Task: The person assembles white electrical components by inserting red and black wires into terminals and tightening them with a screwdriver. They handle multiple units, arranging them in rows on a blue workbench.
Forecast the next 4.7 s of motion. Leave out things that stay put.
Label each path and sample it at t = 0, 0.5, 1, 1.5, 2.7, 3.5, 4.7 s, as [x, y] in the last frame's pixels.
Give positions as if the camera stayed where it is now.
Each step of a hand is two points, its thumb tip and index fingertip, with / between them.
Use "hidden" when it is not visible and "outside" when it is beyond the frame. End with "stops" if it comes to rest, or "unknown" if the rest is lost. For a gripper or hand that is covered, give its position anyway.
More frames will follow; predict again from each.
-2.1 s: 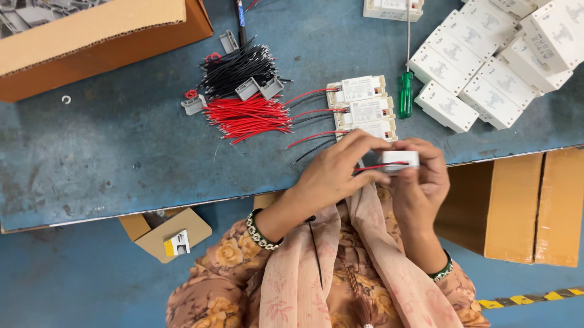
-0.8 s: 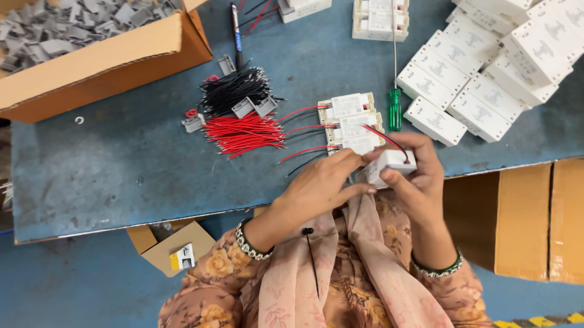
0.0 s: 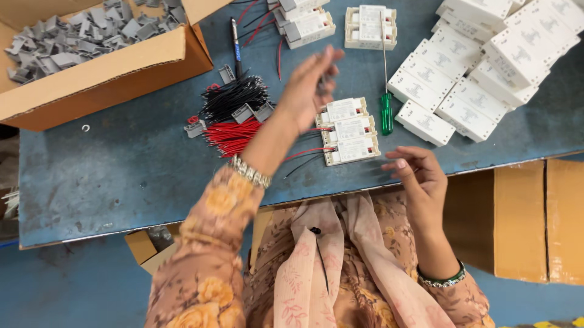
white wired driver module: [351, 150] [351, 150] [351, 150] [352, 157] [346, 170] [356, 185] [361, 162]
grey plastic terminal cover: [322, 86] [350, 165] [355, 194] [355, 148] [344, 175] [348, 186] [358, 172]
left hand: [329, 55]/[340, 63] [342, 169]/[359, 144] [340, 192]/[350, 168] [329, 166]/[327, 157] [331, 181]/[329, 175] [347, 209]/[337, 173] [357, 180]/[353, 157]
right hand: [398, 160]/[399, 148] [355, 179]/[363, 159] [367, 197]/[364, 186] [357, 162]/[358, 138] [348, 186]/[344, 168] [349, 199]/[350, 177] [348, 181]/[360, 164]

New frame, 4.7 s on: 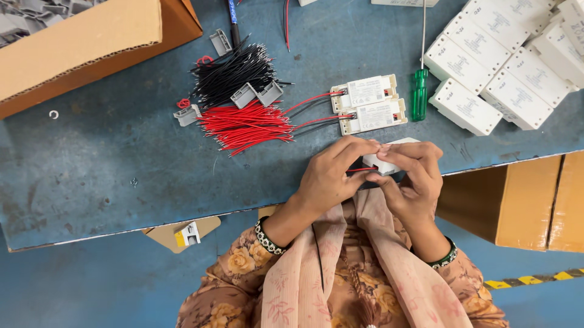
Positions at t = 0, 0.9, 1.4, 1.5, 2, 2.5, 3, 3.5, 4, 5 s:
white wired driver module: [389, 157] [398, 167] [401, 160] [394, 149] [370, 154] [372, 164] [343, 149] [383, 106] outside hidden
grey plastic terminal cover: [380, 163] [412, 170] hidden hidden hidden hidden [326, 136] hidden hidden hidden
left hand: [378, 172]/[375, 146] [389, 176]/[384, 153] [374, 164]/[373, 147] [369, 158]/[362, 132] [342, 153]/[331, 126] [348, 165]/[336, 141] [323, 162]/[287, 121] [352, 124]/[367, 80] outside [259, 108]/[245, 80]
right hand: [366, 172]/[383, 154] [389, 180]/[401, 154] [387, 170]/[400, 147] [391, 169]/[400, 140] [394, 169]/[383, 148] [384, 173]/[373, 151] [359, 157]/[355, 135] [439, 138]/[424, 116] [448, 138]/[448, 122] [330, 203]/[331, 179]

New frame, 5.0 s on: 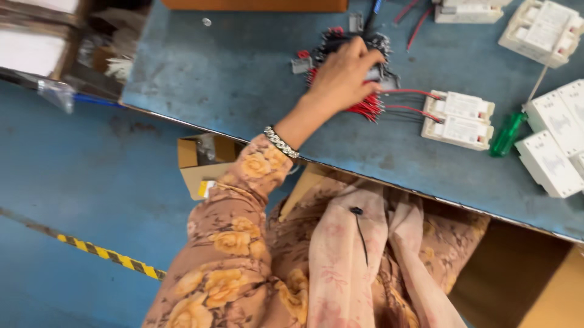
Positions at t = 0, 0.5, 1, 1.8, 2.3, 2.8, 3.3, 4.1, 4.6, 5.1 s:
white wired driver module: [457, 132] [457, 132] [457, 132] [457, 132] [457, 132] [457, 132] [459, 168] [457, 167] [446, 167] [441, 169]
grey plastic terminal cover: [388, 84] [388, 84] [417, 72] [463, 133] [481, 109] [502, 122] hidden hidden hidden hidden
grey plastic terminal cover: [372, 73] [381, 75] [396, 68] [421, 111] hidden hidden hidden hidden hidden hidden
left hand: [375, 87]/[379, 59] [383, 95]/[394, 76] [397, 78]/[404, 61] [426, 120]/[431, 106] [424, 123]/[434, 116] [419, 133]/[423, 125] [437, 177]/[452, 138] [426, 169]/[443, 142] [411, 166]/[426, 146] [402, 168]/[414, 147]
right hand: [384, 202]/[392, 183] [409, 195]/[413, 181] [518, 204]/[522, 188] [495, 162]/[521, 135] [468, 114]/[486, 90] [487, 126]/[507, 102] [495, 193]/[525, 161] [458, 177]/[461, 150] [457, 173]/[457, 152] [451, 173]/[452, 166]

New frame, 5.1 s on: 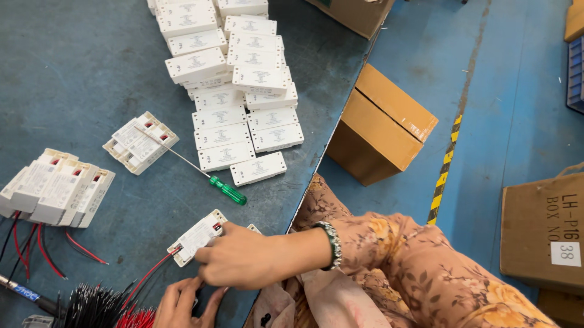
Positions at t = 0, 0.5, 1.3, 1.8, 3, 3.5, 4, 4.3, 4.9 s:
white wired driver module: [233, 250] [240, 247] [220, 256] [216, 262] [188, 276] [169, 297] [157, 298] [156, 303] [143, 215]
grey plastic terminal cover: hidden hidden [210, 266] [214, 261] hidden hidden [145, 302] [138, 276] [124, 223]
left hand: [221, 290]/[201, 277] [220, 294]/[203, 273] [211, 285]/[198, 274] [203, 291]/[191, 283] [211, 295]/[189, 286] [206, 288]/[186, 270] [190, 296]/[169, 291] [189, 297]/[172, 287] [185, 289]/[153, 273]
right hand: [226, 282]/[220, 276] [207, 288]/[206, 286] [219, 288]/[208, 254] [206, 289]/[199, 253] [173, 303]/[172, 284] [172, 298]/[164, 295] [158, 297]/[138, 293] [159, 302]/[147, 298] [156, 235]/[124, 204]

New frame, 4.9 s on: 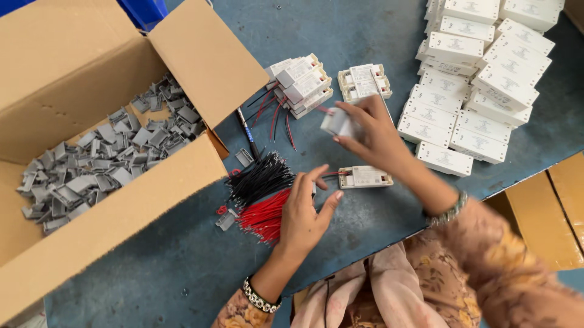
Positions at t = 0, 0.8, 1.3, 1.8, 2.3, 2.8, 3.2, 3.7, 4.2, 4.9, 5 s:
white wired driver module: [342, 124] [305, 107] stops
white wired driver module: [365, 177] [365, 177] [365, 177] [365, 177] [353, 187] [356, 188] [355, 190] [359, 183] [356, 173] stops
grey plastic terminal cover: [332, 120] [305, 115] [290, 113] stops
grey plastic terminal cover: hidden [303, 183] [364, 218] [399, 195] [362, 183] [345, 191] [343, 193] [347, 182] [350, 176] stops
left hand: [339, 197]/[324, 169] [308, 192]/[309, 168] [366, 223]/[372, 197] [348, 192]/[348, 159] [326, 193]/[324, 188] [332, 198]/[327, 193] [333, 197]/[328, 192] [340, 183]/[336, 181] [345, 188]/[333, 171] [339, 189]/[328, 177] [340, 188]/[328, 177]
right hand: [338, 145]/[338, 107] [336, 168]/[330, 148] [375, 220]/[355, 210] [410, 207]/[397, 183] [366, 198]/[357, 172] [351, 203]/[337, 181] [347, 205]/[343, 184] [346, 201]/[348, 169] [345, 186]/[347, 162] [341, 186]/[342, 171] [342, 184]/[342, 171]

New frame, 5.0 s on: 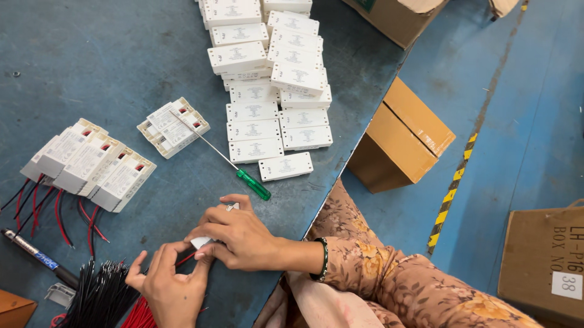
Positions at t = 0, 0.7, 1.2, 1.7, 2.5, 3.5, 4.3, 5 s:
white wired driver module: [213, 231] [209, 242] [225, 248] [216, 247] [212, 242] [193, 224] [141, 204] [91, 177]
grey plastic terminal cover: [201, 242] [201, 244] [236, 234] [225, 232] [221, 235] [166, 236] hidden hidden
left hand: [209, 249]/[189, 248] [213, 253]/[163, 229] [240, 262]/[215, 244] [231, 257]/[205, 245] [216, 255]/[195, 247] [175, 260]/[143, 246] [151, 216]/[133, 202] [84, 185]/[81, 166]
right hand: [199, 253]/[192, 240] [210, 228]/[198, 216] [230, 252]/[218, 228] [214, 243]/[207, 229] [215, 260]/[204, 234] [204, 240]/[199, 211] [245, 236]/[235, 219] [242, 236]/[237, 229]

